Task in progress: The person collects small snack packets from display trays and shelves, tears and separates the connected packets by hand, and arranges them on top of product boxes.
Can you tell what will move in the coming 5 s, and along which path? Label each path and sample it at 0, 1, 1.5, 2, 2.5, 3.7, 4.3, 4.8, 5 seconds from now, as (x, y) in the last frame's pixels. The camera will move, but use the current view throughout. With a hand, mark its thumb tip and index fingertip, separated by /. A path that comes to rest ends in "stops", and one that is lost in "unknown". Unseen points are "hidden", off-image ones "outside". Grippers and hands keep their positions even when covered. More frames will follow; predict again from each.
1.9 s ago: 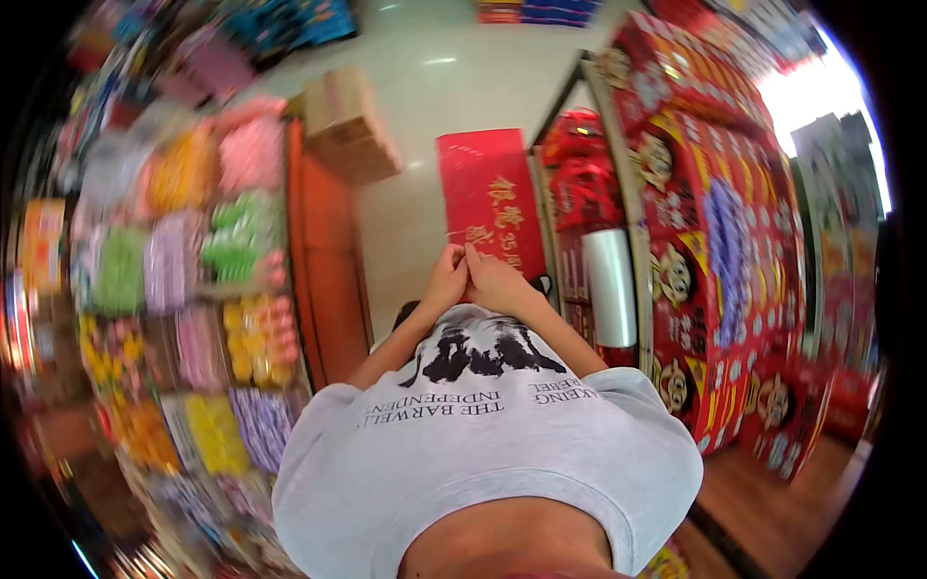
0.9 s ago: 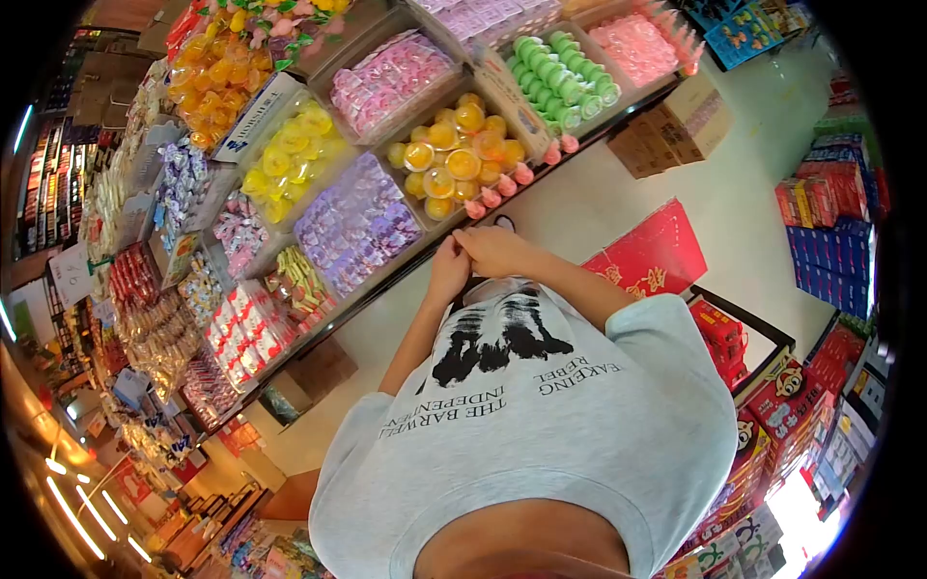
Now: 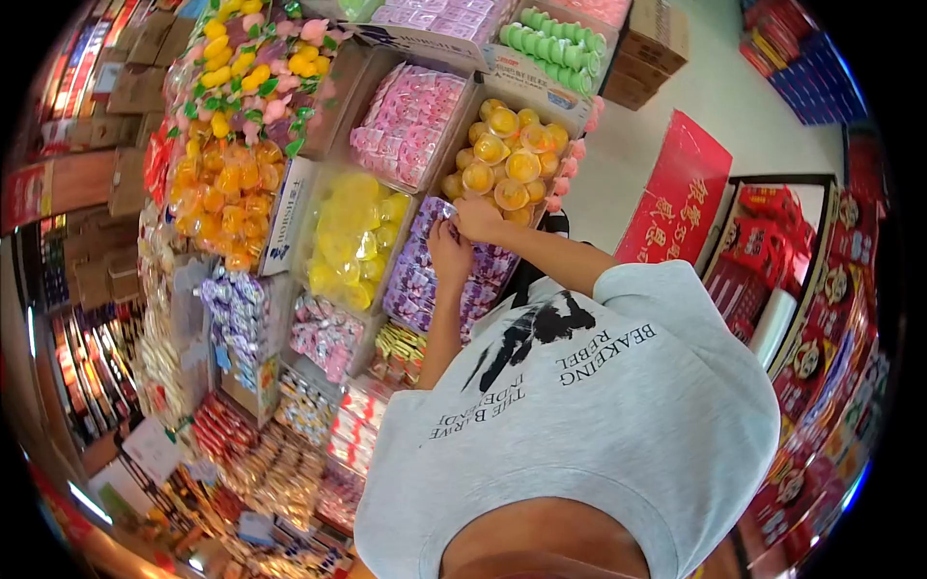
small purple snack packet: (448, 219) (647, 273) (752, 311) (786, 280) (833, 269) (858, 326) hidden hidden hidden
left hand: (462, 232)/(448, 221) (650, 281)/(639, 291) (753, 316)/(743, 317) (788, 283)/(778, 278) (836, 265)/(835, 265) (857, 322)/(861, 325) (868, 322)/(869, 336) (829, 198)/(830, 211) (816, 156)/(813, 161)
right hand: (454, 219)/(460, 210) (651, 252)/(649, 244) (761, 306)/(754, 306) (793, 285)/(788, 287) (834, 273)/(830, 273) (855, 314)/(853, 318) (867, 276)/(867, 270) (841, 244)/(838, 249) (841, 241)/(839, 237)

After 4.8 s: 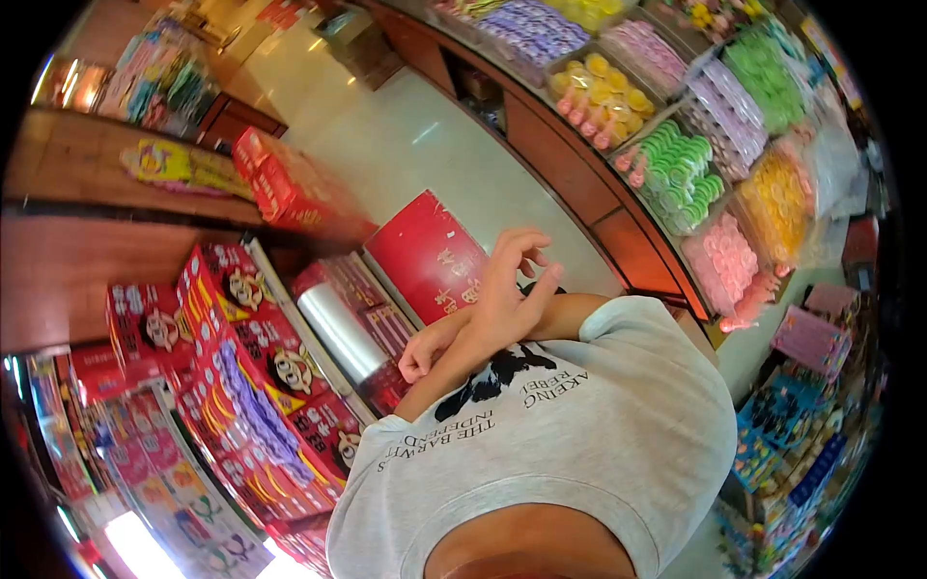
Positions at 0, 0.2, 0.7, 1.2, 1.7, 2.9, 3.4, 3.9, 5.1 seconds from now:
small purple snack packet: hidden hidden hidden hidden hidden (540, 23) (448, 70) (405, 242) (301, 483)
left hand: (557, 272)/(547, 241) (615, 259)/(614, 227) (640, 212)/(651, 188) (546, 69)/(548, 70) (537, 38)/(543, 46) (541, 23)/(539, 28) (445, 77)/(448, 82) (404, 251)/(395, 262) (308, 481)/(304, 498)
right hand: (445, 383)/(438, 382) (479, 311)/(483, 315) (491, 189)/(490, 198) (512, 77)/(504, 81) (526, 39)/(519, 40) (548, 23)/(547, 23) (456, 68)/(457, 71) (409, 232)/(409, 231) (302, 472)/(307, 468)

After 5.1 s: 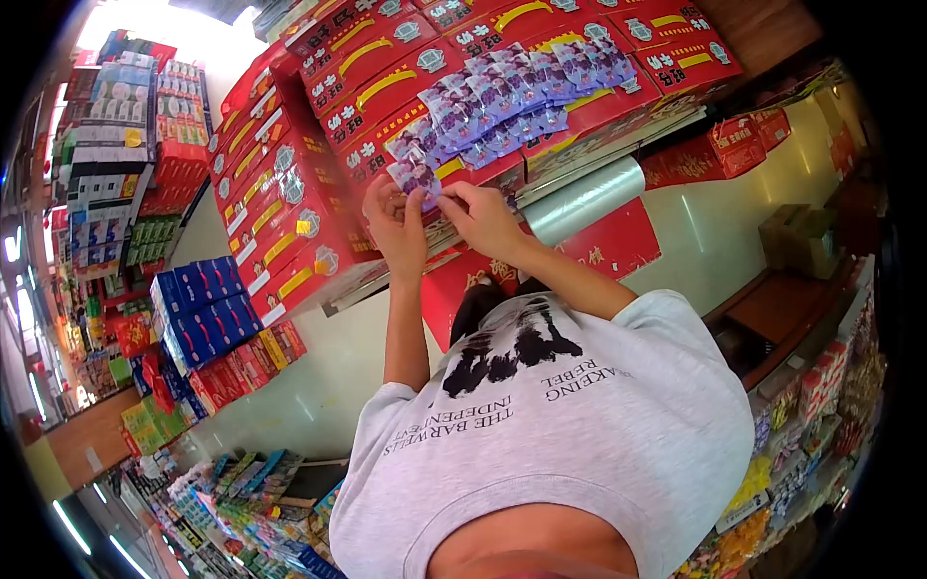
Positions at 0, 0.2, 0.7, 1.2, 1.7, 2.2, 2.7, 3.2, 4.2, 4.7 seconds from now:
small purple snack packet: (416, 181) (389, 173) (399, 166) (408, 163) hidden hidden hidden hidden hidden hidden
small purple snack packet: hidden hidden hidden hidden hidden hidden hidden hidden (739, 457) (735, 426)
left hand: (419, 194)/(381, 174) (391, 184)/(377, 173) (403, 185)/(388, 164) (404, 185)/(391, 165) (689, 410)/(692, 403) outside (778, 541)/(771, 541) (726, 489)/(728, 480) (742, 455)/(745, 451) (730, 422)/(727, 421)
right hand: (445, 199)/(446, 198) (418, 193)/(419, 189) (424, 190)/(427, 181) (530, 284)/(529, 277) (656, 378)/(654, 372) (671, 430)/(672, 426) (735, 427)/(733, 423) (729, 456)/(728, 456) (739, 464)/(738, 463) (732, 434)/(730, 435)

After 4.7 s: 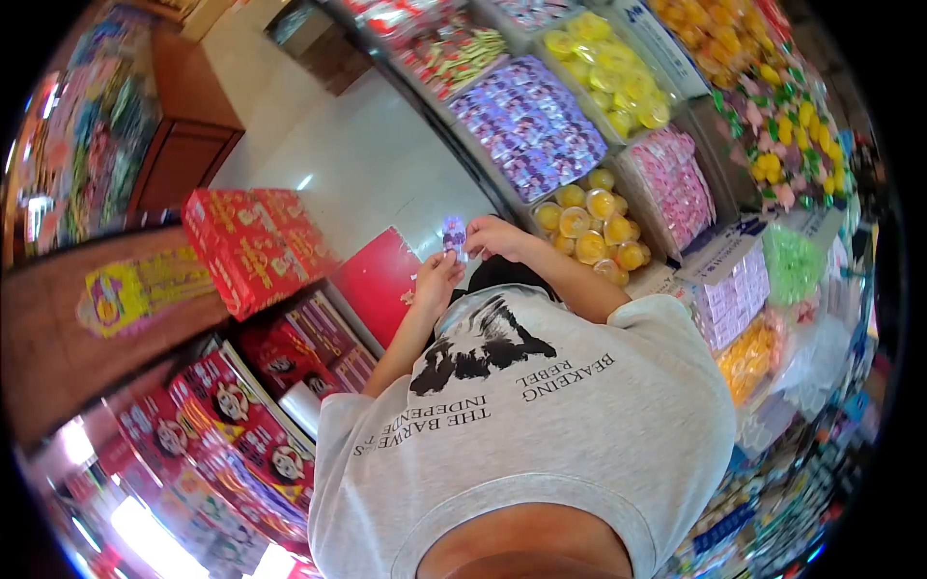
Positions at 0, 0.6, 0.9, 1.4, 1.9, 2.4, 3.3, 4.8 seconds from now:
small purple snack packet: (455, 237) (377, 410) (388, 473) (355, 520) (310, 540) (310, 535) hidden hidden
left hand: (450, 253)/(452, 254) (373, 418)/(366, 414) (386, 477)/(385, 477) (357, 525)/(357, 527) (313, 542)/(310, 545) (314, 536)/(310, 538) (308, 508)/(303, 505) (461, 271)/(441, 277)
right hand: (464, 245)/(469, 243) (381, 410)/(386, 404) (394, 478)/(398, 472) (360, 517)/(364, 512) (315, 537)/(317, 533) (312, 533)/(312, 526) (370, 461)/(374, 453) (442, 281)/(449, 284)

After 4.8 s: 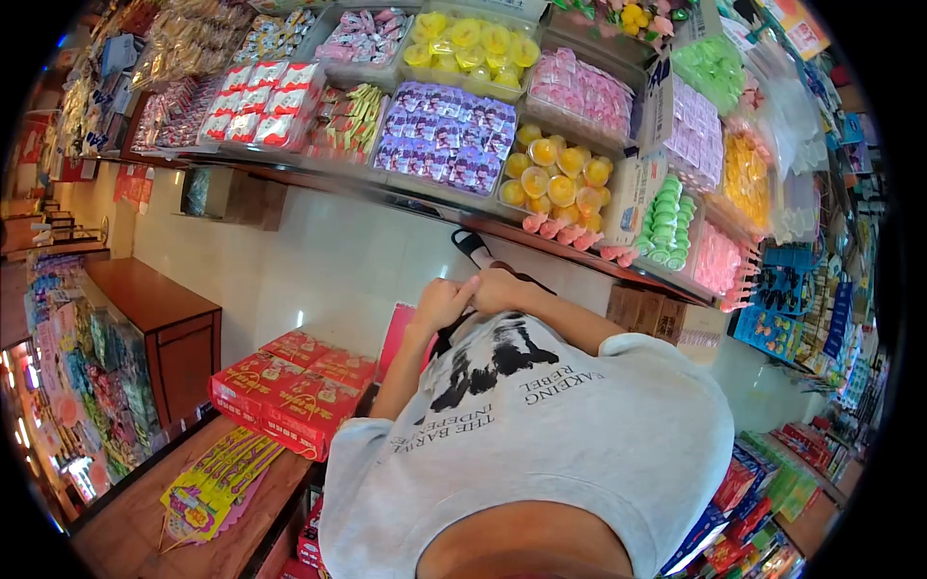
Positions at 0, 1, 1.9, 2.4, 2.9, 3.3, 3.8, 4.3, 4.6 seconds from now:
small purple snack packet: hidden (445, 144) (462, 407) (532, 483) (538, 557) outside outside outside hidden
left hand: (477, 281)/(465, 300) (451, 144)/(443, 147) (449, 417)/(465, 405) (531, 497)/(532, 487) (543, 558)/(541, 558) outside outside stops
right hand: (468, 302)/(476, 301) (454, 146)/(454, 141) (466, 409)/(468, 398) (537, 481)/(540, 470) (539, 550)/(540, 544) outside outside outside (506, 533)/(509, 525)

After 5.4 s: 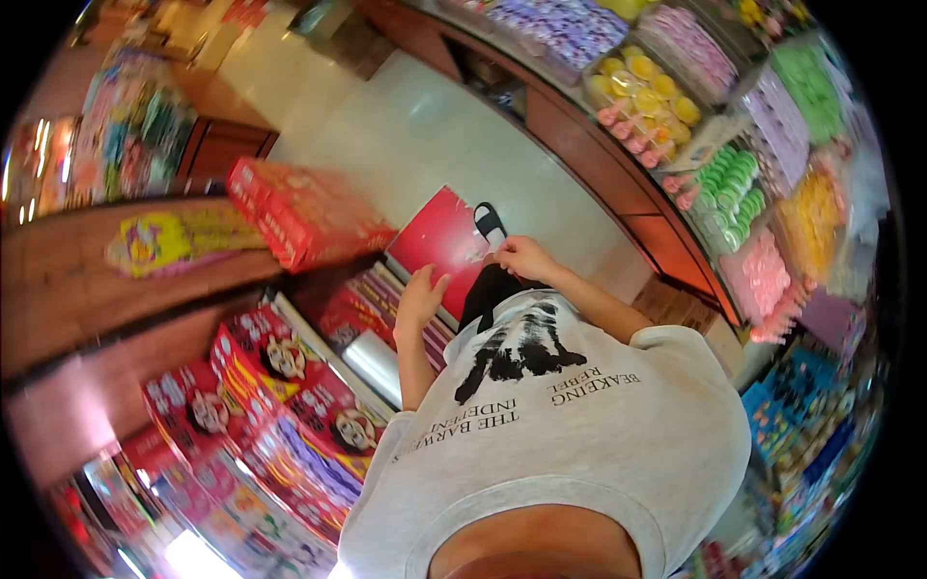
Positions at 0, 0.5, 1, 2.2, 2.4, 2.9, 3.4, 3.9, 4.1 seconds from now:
small purple snack packet: hidden hidden hidden (539, 28) (525, 36) (445, 153) (464, 321) (456, 450) (435, 490)
left hand: (448, 279)/(434, 268) (419, 162)/(410, 154) (477, 118)/(472, 113) (536, 35)/(529, 30) (522, 39)/(516, 34) (424, 151)/(434, 152) (455, 335)/(463, 325) (451, 468)/(450, 466) (434, 506)/(434, 499)
right hand: (497, 256)/(501, 259) (503, 140)/(508, 147) (530, 82)/(537, 86) (552, 28)/(554, 30) (537, 34)/(541, 34) (451, 145)/(467, 147) (457, 320)/(465, 304) (456, 446)/(458, 432) (433, 488)/(435, 478)

